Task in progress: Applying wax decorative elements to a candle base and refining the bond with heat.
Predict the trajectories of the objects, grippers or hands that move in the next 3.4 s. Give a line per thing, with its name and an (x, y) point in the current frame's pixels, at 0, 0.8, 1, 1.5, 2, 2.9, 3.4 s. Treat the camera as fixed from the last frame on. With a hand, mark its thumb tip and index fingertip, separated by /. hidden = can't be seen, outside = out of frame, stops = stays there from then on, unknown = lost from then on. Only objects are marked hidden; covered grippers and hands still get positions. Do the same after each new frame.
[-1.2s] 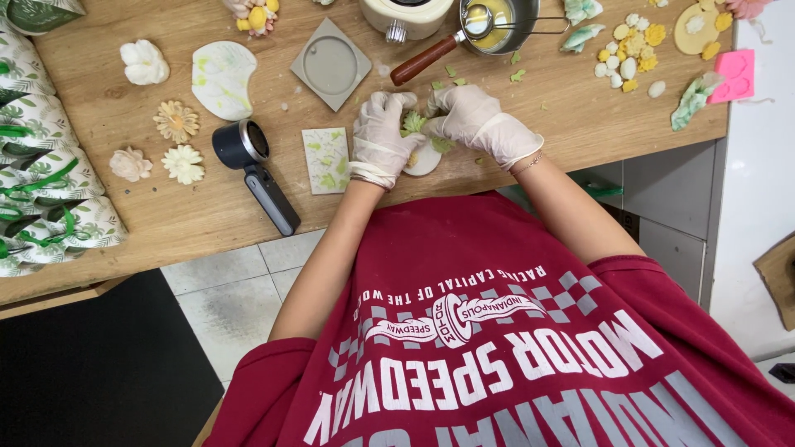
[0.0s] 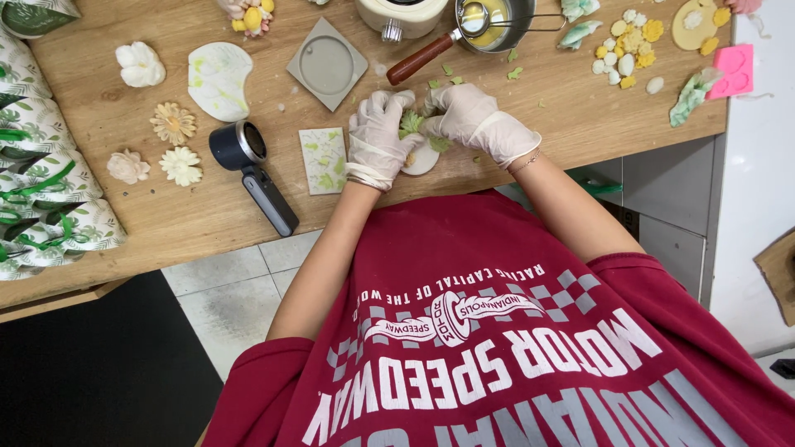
right hand: (422, 131)/(426, 117) (428, 117)/(431, 110) (454, 100)/(463, 106) (515, 122)/(518, 127) (510, 126)/(515, 131) stops

